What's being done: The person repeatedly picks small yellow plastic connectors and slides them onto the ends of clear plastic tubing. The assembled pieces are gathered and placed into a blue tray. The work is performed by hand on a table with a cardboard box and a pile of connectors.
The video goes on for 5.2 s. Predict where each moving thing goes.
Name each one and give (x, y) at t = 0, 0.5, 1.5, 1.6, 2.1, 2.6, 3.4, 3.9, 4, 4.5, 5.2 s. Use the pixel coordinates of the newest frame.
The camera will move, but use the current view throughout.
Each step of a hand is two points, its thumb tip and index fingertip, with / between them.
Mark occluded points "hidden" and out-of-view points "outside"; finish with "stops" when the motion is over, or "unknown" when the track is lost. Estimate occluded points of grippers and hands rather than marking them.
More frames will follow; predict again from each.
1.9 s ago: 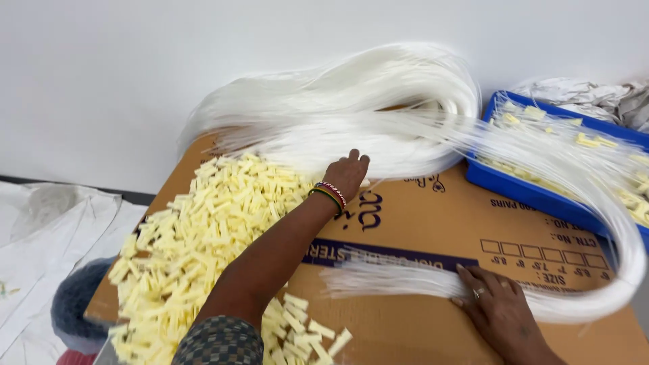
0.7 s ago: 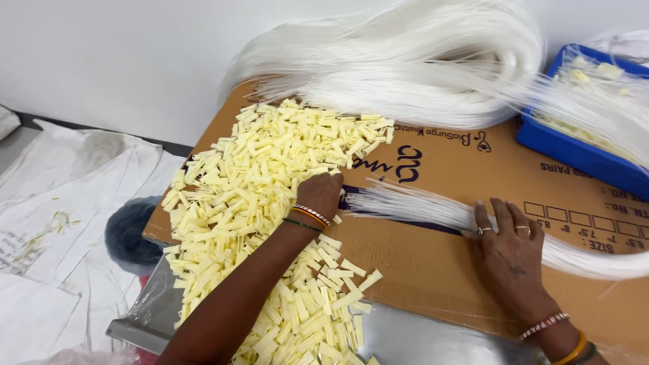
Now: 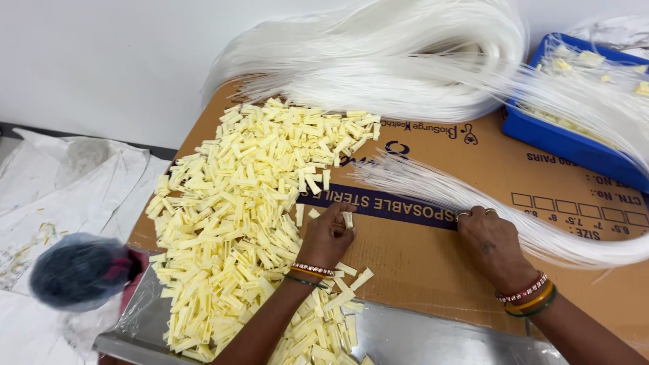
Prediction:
curved bundle of clear tubing: (629, 249) outside stops
yellow plastic connector: (348, 219) (379, 253) (383, 236) (384, 237) (399, 246) (493, 338) hidden hidden hidden hidden hidden
clear plastic tube: hidden (462, 238) (433, 281) (434, 278) (436, 283) (517, 322) hidden hidden hidden hidden hidden
yellow plastic connector: hidden hidden hidden hidden hidden hidden (372, 228) (395, 242) (399, 243) (414, 252) (478, 326)
clear plastic tube: hidden hidden hidden hidden hidden hidden (429, 250) (427, 271) (429, 270) (446, 281) (510, 307)
left hand: (354, 230)/(352, 211) (373, 266)/(385, 245) (386, 238)/(381, 215) (388, 241)/(382, 216) (405, 253)/(398, 226) (361, 234)/(344, 212) (370, 233)/(369, 212) (398, 246)/(392, 221) (403, 246)/(391, 220) (421, 258)/(406, 243) (379, 261)/(380, 245)
right hand: (474, 231)/(472, 225) (483, 249)/(478, 240) (444, 296)/(442, 286) (447, 295)/(443, 285) (444, 295)/(442, 279) (526, 328)/(524, 306) (446, 263)/(440, 244) (433, 281)/(436, 277) (433, 282)/(438, 279) (439, 283)/(449, 253) (526, 349)/(525, 317)

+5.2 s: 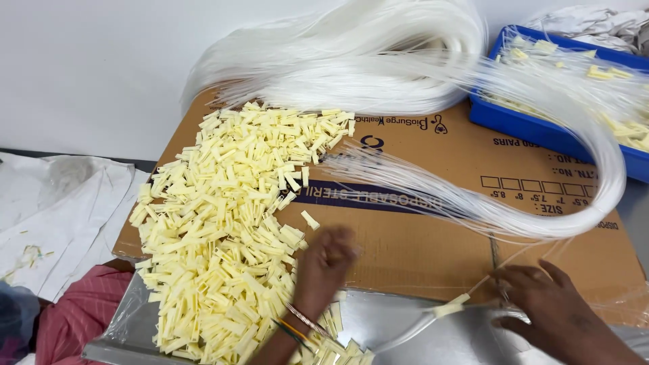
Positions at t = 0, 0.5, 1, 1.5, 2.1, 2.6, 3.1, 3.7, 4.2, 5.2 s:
yellow plastic connector: hidden (308, 208) (351, 227) (389, 252) (466, 297) hidden hidden hidden hidden hidden
clear plastic tube: hidden (448, 211) (391, 257) (410, 268) (487, 286) hidden hidden hidden hidden hidden
yellow plastic connector: hidden (329, 253) (329, 253) (329, 253) (331, 244) (333, 229) (350, 230) (353, 230) (404, 285) hidden
clear plastic tube: hidden hidden hidden hidden (452, 215) (392, 234) (394, 267) (400, 264) (422, 291) hidden
left hand: (353, 251)/(352, 236) (312, 217)/(311, 193) (344, 228)/(348, 211) (394, 257)/(390, 236) (341, 250)/(327, 243) (336, 234)/(334, 214) (345, 231)/(347, 213) (355, 234)/(347, 211) (362, 265)/(367, 251) (327, 240)/(331, 216)
right hand: (496, 319)/(493, 289) (466, 223)/(464, 225) (402, 271)/(399, 259) (407, 274)/(406, 253) (469, 231)/(467, 226) (411, 237)/(405, 224) (405, 281)/(402, 271) (411, 277)/(408, 270) (422, 295)/(416, 278) (406, 232)/(399, 221)

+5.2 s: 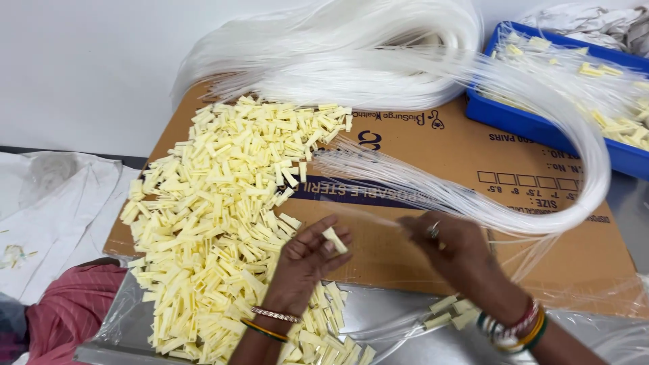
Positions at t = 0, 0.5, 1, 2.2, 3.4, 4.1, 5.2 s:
yellow plastic connector: (335, 240) (339, 233) (392, 268) hidden hidden hidden hidden
clear plastic tube: (390, 224) (390, 273) (402, 279) hidden hidden hidden hidden
yellow plastic connector: hidden hidden hidden (329, 230) (482, 299) hidden hidden
clear plastic tube: hidden hidden hidden (375, 254) (501, 285) hidden hidden
yellow plastic connector: hidden hidden hidden hidden hidden (307, 206) (334, 225)
clear plastic tube: hidden hidden hidden hidden hidden (444, 207) (388, 255)
left hand: (331, 242)/(335, 219) (334, 235)/(334, 216) (393, 273)/(391, 250) (329, 233)/(328, 211) (322, 222)/(315, 208) (314, 215)/(309, 196) (335, 226)/(329, 208)
right hand: (411, 234)/(404, 223) (407, 292)/(407, 277) (404, 285)/(404, 251) (393, 269)/(385, 253) (501, 303)/(495, 268) (456, 214)/(458, 210) (402, 270)/(398, 261)

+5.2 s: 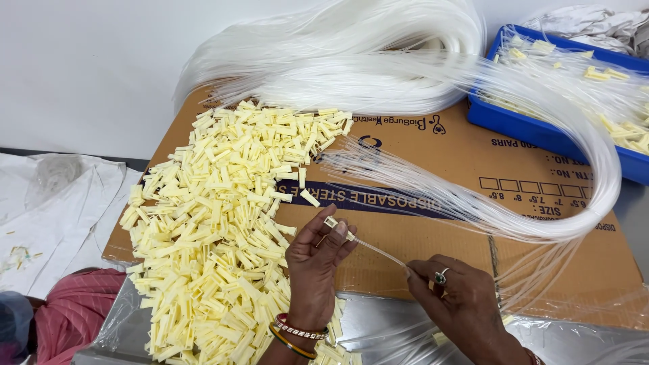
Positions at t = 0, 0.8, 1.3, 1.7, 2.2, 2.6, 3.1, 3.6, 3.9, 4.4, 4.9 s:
yellow plastic connector: (309, 198) (316, 199) (314, 199) (316, 207) (322, 208) (349, 214) (418, 274) hidden hidden hidden hidden
clear plastic tube: hidden hidden (400, 224) (366, 241) (380, 243) (391, 244) (434, 284) hidden hidden hidden hidden
yellow plastic connector: hidden hidden hidden hidden hidden hidden hidden hidden (318, 212) (339, 214) (370, 243)
clear plastic tube: hidden hidden hidden hidden hidden hidden hidden (454, 213) (437, 203) (393, 260) (391, 273)
left hand: (340, 229)/(335, 209) (309, 204)/(305, 197) (321, 206)/(313, 194) (322, 212)/(316, 203) (330, 214)/(320, 206) (348, 213)/(349, 196) (387, 249)/(395, 240) (293, 203)/(294, 199) (320, 212)/(324, 196) (334, 216)/(336, 198) (378, 251)/(372, 226)
right hand: (409, 277)/(406, 267) (474, 251)/(465, 239) (424, 235)/(422, 226) (379, 253)/(376, 245) (391, 250)/(390, 244) (401, 258)/(399, 252) (431, 290)/(431, 272) (475, 226)/(472, 226) (448, 212)/(449, 208) (406, 277)/(403, 267) (403, 273)/(400, 236)

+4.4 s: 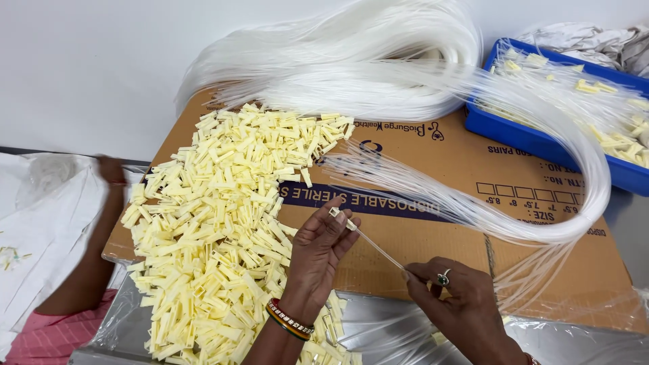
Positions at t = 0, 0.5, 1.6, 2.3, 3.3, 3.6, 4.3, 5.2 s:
yellow plastic connector: (343, 218) (374, 246) (379, 264) hidden hidden hidden hidden hidden
clear plastic tube: (396, 264) (393, 276) (396, 279) hidden hidden hidden hidden hidden
yellow plastic connector: hidden hidden hidden hidden (343, 227) (348, 232) (455, 292) hidden
clear plastic tube: hidden hidden hidden (468, 227) (390, 259) (386, 260) (490, 279) hidden
left hand: (339, 219)/(340, 202) (382, 254)/(377, 229) (383, 273)/(370, 259) (292, 232)/(298, 227) (341, 225)/(340, 207) (353, 229)/(348, 211) (311, 225)/(306, 207) (317, 225)/(324, 221)
right hand: (409, 280)/(406, 270) (405, 276)/(402, 240) (400, 282)/(390, 267) (488, 246)/(483, 236) (401, 270)/(396, 261) (396, 269)/(394, 266) (500, 289)/(496, 270) (457, 218)/(453, 211)

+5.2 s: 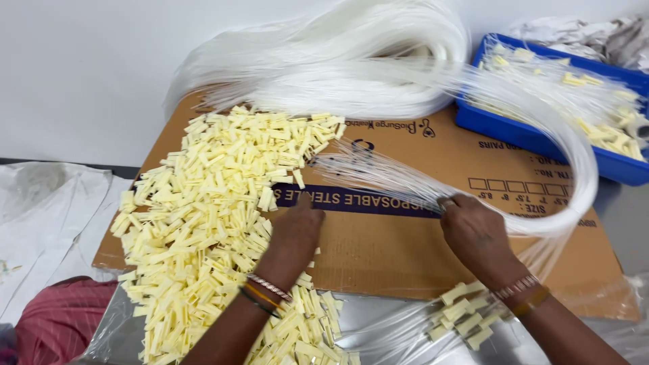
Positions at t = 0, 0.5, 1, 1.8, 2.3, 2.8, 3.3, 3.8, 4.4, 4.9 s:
yellow plastic connector: hidden (329, 218) (326, 225) (461, 295) hidden hidden hidden hidden hidden hidden
clear plastic tube: (436, 204) (441, 191) (366, 251) (484, 286) hidden hidden hidden hidden hidden hidden
yellow plastic connector: hidden hidden (300, 177) (300, 177) (298, 182) (308, 223) (329, 227) (381, 263) (423, 291) (423, 291)
clear plastic tube: hidden hidden hidden hidden (417, 212) (390, 221) (368, 254) (394, 275) (454, 283) (454, 283)
yellow plastic connector: hidden hidden hidden hidden hidden hidden hidden hidden (304, 216) (320, 219)
left hand: (312, 226)/(318, 222) (333, 218)/(335, 203) (320, 225)/(323, 209) (330, 232)/(327, 226) (299, 190)/(295, 176) (309, 227)/(307, 208) (330, 231)/(326, 209) (371, 253)/(380, 238) (294, 215)/(301, 214) (322, 227)/(315, 215)
right hand: (449, 213)/(445, 206) (450, 197)/(449, 193) (375, 262)/(374, 251) (472, 299)/(465, 279) (438, 225)/(438, 225) (405, 229)/(402, 220) (377, 265)/(377, 257) (388, 278)/(383, 251) (464, 228)/(461, 229) (449, 217)/(446, 214)

